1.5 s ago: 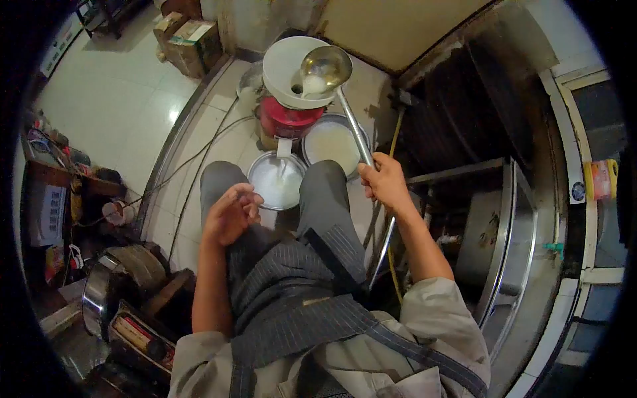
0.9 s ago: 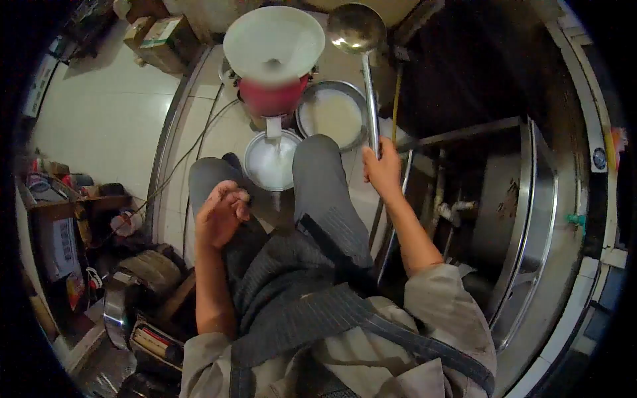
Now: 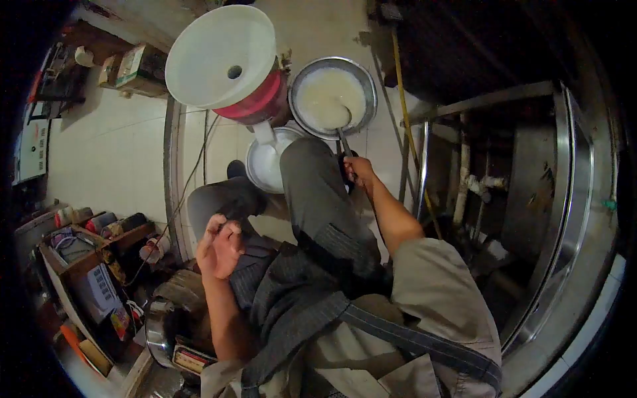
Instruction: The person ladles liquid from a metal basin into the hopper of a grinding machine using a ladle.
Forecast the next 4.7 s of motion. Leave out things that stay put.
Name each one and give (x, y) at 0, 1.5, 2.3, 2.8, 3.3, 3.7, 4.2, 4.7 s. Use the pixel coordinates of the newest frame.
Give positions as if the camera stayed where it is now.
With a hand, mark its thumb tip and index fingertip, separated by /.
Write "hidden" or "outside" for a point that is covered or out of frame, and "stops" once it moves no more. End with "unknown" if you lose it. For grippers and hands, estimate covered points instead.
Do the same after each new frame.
long-handled metal ladle: (339, 129) (290, 43) (206, 127) (206, 125) (212, 123) stops
left hand: (206, 233)/(219, 217) (195, 247)/(209, 233) stops
right hand: (345, 158)/(345, 162) (411, 107)/(394, 125) (298, 175)/(300, 183) (301, 172)/(302, 178) (299, 171)/(302, 175) (301, 167)/(306, 174) (299, 169)/(304, 176) (298, 172)/(303, 174)

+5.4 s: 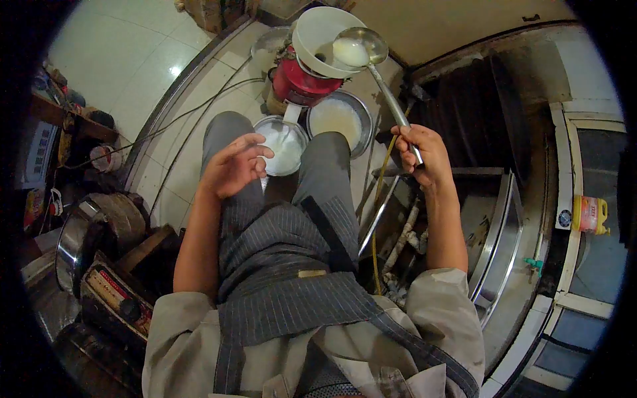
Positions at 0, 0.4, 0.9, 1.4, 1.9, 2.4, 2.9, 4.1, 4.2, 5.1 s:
long-handled metal ladle: (377, 77) (377, 76) (376, 76) (375, 75) (377, 74) (376, 72) (376, 70) (398, 103) (383, 119) (346, 124)
right hand: (403, 127)/(398, 133) (402, 128)/(397, 133) (399, 127)/(397, 135) (398, 126)/(397, 137) (397, 125)/(399, 138) (395, 124)/(396, 135) (393, 124)/(393, 134) (378, 151)/(378, 151) (369, 152)/(370, 153) (341, 144)/(342, 149)

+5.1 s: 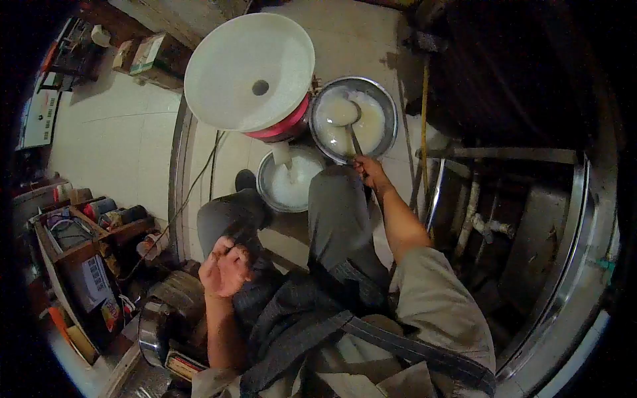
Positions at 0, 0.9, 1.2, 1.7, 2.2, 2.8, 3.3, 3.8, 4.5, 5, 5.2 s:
long-handled metal ladle: (350, 127) (380, 162) (398, 156) (274, 153) (225, 185) (227, 185) (226, 186) (228, 185) (235, 181) stops
left hand: (208, 254)/(226, 243) (212, 268)/(229, 255) (213, 274)/(230, 260) (205, 274)/(221, 266) stops
right hand: (355, 155)/(358, 161) (404, 201)/(399, 209) (437, 209)/(426, 218) (414, 246)/(383, 260) (330, 264)/(324, 265) (329, 268)/(326, 268) (327, 270)/(327, 270) (327, 269)/(326, 269) (329, 264)/(329, 261) stops

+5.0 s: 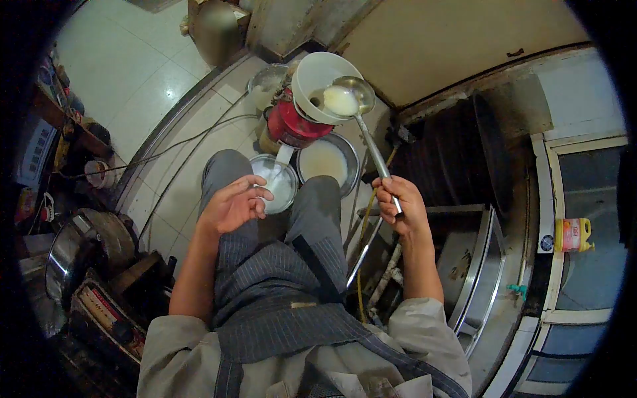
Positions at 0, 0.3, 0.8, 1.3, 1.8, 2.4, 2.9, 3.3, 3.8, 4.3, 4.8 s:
long-handled metal ladle: (362, 124) (362, 125) (361, 123) (361, 123) (360, 122) (358, 123) (362, 123) (361, 121) (362, 124) (360, 126) (383, 131)
left hand: (245, 182)/(262, 182) (245, 182)/(262, 182) (244, 181)/(262, 182) (244, 181)/(262, 182) (244, 181)/(263, 182) (244, 182)/(262, 183) (246, 181)/(264, 183) (267, 140)/(272, 152) (286, 85)/(282, 97) (282, 95)/(276, 96) (281, 95)/(285, 85)
right hand: (388, 177)/(378, 184) (386, 178)/(377, 184) (383, 178)/(377, 183) (382, 178)/(376, 184) (381, 178)/(375, 183) (382, 175)/(374, 182) (376, 179)/(374, 185) (376, 184)/(374, 188) (375, 194)/(375, 192) (378, 202)/(383, 192) (386, 200)/(381, 196)

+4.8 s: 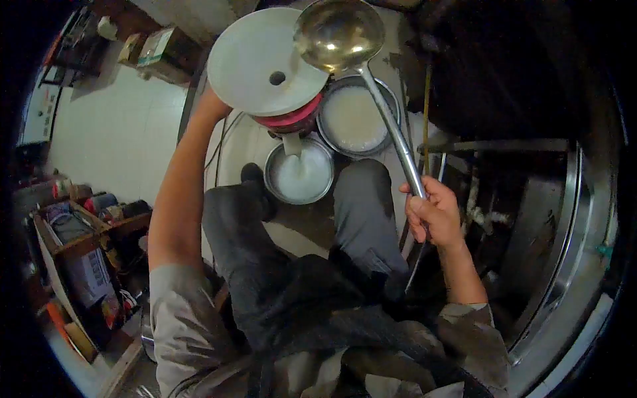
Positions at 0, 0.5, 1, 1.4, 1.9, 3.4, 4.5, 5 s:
long-handled metal ladle: (370, 82) (400, 121) (391, 147) (386, 145) (386, 145) (378, 136) (385, 123) (380, 122)
left hand: (238, 93)/(237, 77) (234, 97)/(234, 82) (293, 129)/(294, 117) (337, 88)/(332, 73) (333, 90)/(330, 77) (256, 44)/(257, 22) (255, 52)/(265, 35) (254, 51)/(261, 39)
right hand: (410, 199)/(404, 189) (404, 173)/(403, 179) (387, 178)/(388, 186) (384, 180)/(385, 185) (385, 181)/(384, 184) (383, 176)/(384, 177) (387, 167)/(393, 161) (378, 161)/(382, 159)

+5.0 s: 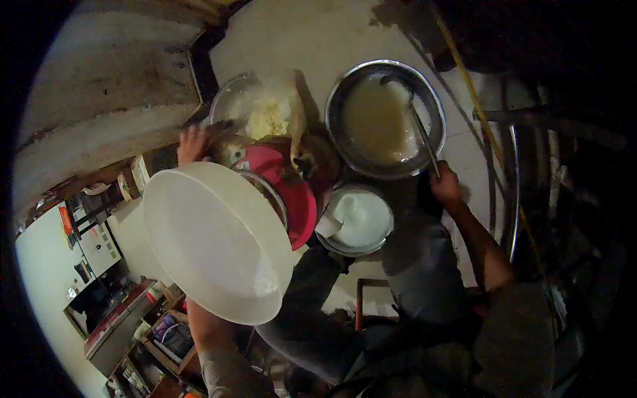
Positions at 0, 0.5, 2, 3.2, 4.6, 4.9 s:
long-handled metal ladle: (415, 117) (403, 151) outside outside outside outside
left hand: (209, 164)/(203, 144) (244, 283)/(240, 272) (345, 285)/(341, 273) (280, 301)/(281, 291) (259, 307)/(261, 301) (259, 309)/(261, 302)
right hand: (435, 173)/(438, 166) (431, 194)/(433, 197) outside outside outside outside

